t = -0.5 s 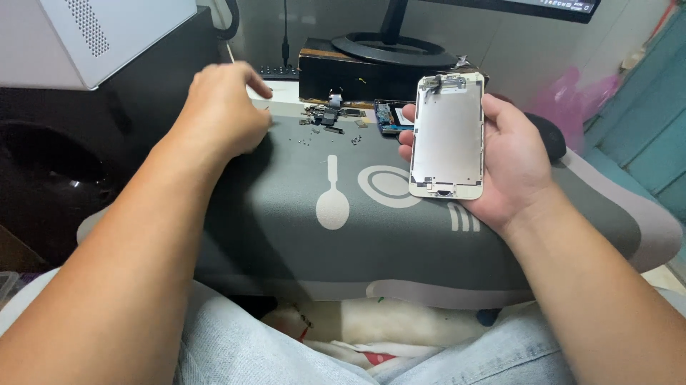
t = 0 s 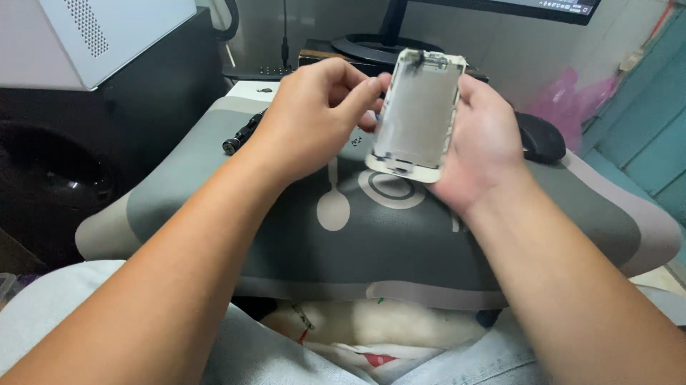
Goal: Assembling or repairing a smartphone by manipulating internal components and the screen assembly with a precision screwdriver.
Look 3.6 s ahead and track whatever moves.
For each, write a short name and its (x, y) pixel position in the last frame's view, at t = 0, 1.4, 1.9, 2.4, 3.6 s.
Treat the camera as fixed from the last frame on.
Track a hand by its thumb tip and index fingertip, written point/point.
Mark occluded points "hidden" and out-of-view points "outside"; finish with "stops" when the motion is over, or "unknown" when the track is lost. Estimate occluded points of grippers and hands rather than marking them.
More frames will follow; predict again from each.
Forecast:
white phone screen assembly: (416, 114) (324, 64) (331, 71) (358, 91) (339, 78)
opened phone with blue circuit board: (424, 118) (424, 118) (431, 120) (434, 119) (434, 128)
left hand: (387, 80)/(377, 104) (291, 59)/(316, 74) (298, 64)/(318, 80) (327, 77)/(343, 91) (298, 77)/(324, 69)

